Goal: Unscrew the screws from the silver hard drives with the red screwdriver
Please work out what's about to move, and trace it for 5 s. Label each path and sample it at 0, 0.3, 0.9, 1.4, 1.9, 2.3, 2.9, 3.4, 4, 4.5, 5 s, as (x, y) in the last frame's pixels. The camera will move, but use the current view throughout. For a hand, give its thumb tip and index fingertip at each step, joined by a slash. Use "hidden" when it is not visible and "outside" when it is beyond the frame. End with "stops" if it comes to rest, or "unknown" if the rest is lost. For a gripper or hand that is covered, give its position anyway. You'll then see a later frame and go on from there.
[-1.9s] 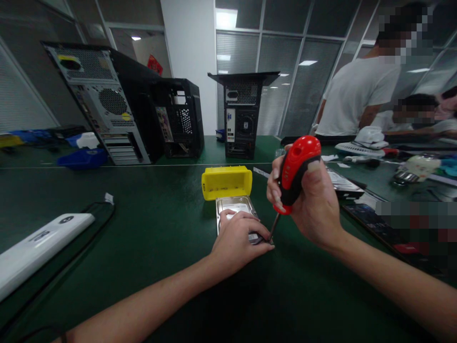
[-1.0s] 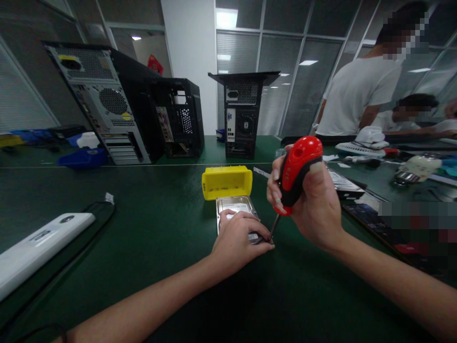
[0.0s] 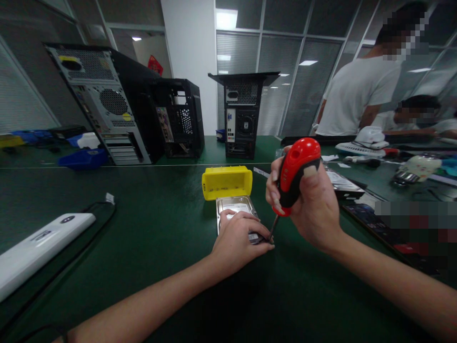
right hand: (304, 167)/(287, 156) (307, 167)/(281, 146) (299, 171)/(281, 148) (300, 170)/(284, 149) (299, 171)/(284, 149) (299, 172)/(290, 152) (295, 162)/(276, 148) (292, 168)/(282, 151) (274, 176)/(285, 158) (301, 157)/(279, 147) (314, 143)/(287, 141)

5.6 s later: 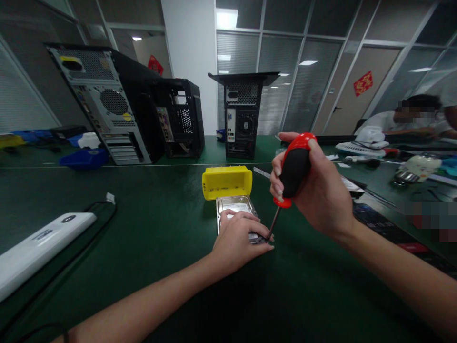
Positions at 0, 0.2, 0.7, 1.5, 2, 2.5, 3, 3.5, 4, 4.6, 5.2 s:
right hand: (310, 140)/(284, 140) (292, 154)/(295, 152) (307, 152)/(288, 145) (305, 156)/(288, 144) (302, 158)/(290, 145) (312, 152)/(294, 140) (293, 163)/(294, 149) (290, 162)/(289, 154) (299, 162)/(296, 151) (292, 170)/(295, 153) (294, 169)/(297, 154)

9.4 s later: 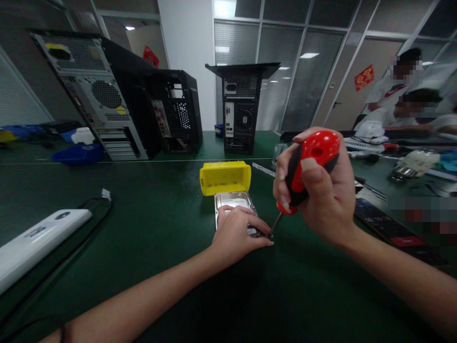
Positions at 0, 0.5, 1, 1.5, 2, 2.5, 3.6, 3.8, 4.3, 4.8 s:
right hand: (302, 166)/(300, 144) (304, 168)/(302, 143) (303, 164)/(301, 145) (306, 167)/(303, 147) (306, 166)/(301, 146) (313, 161)/(305, 145) (309, 167)/(306, 145) (313, 166)/(307, 143) (311, 164)/(305, 145) (309, 164)/(306, 143)

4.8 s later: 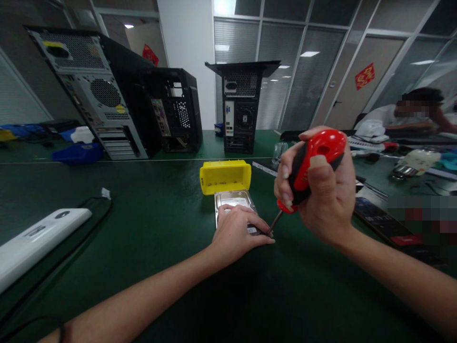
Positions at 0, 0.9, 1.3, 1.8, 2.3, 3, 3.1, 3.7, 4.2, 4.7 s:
red and black screwdriver: (302, 180) (302, 180) (303, 179) (302, 180) (294, 179) (289, 177) (286, 176) (293, 175) stops
right hand: (310, 162)/(307, 140) (308, 164)/(304, 141) (309, 161)/(305, 142) (310, 164)/(307, 142) (313, 160)/(297, 140) (291, 165)/(291, 135) (285, 164)/(289, 135) (300, 162)/(300, 135) (306, 162)/(305, 133) (305, 162)/(303, 135)

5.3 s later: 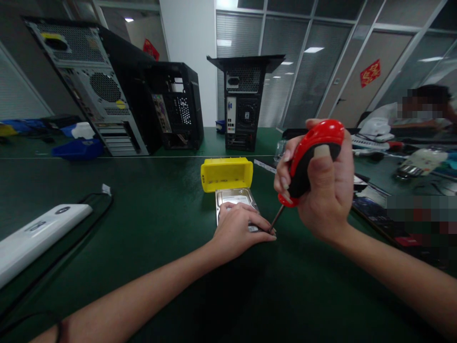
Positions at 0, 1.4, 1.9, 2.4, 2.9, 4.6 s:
right hand: (314, 158)/(313, 128) (315, 158)/(313, 129) (315, 157)/(312, 130) (317, 156)/(306, 121) (325, 158)/(306, 120) unknown

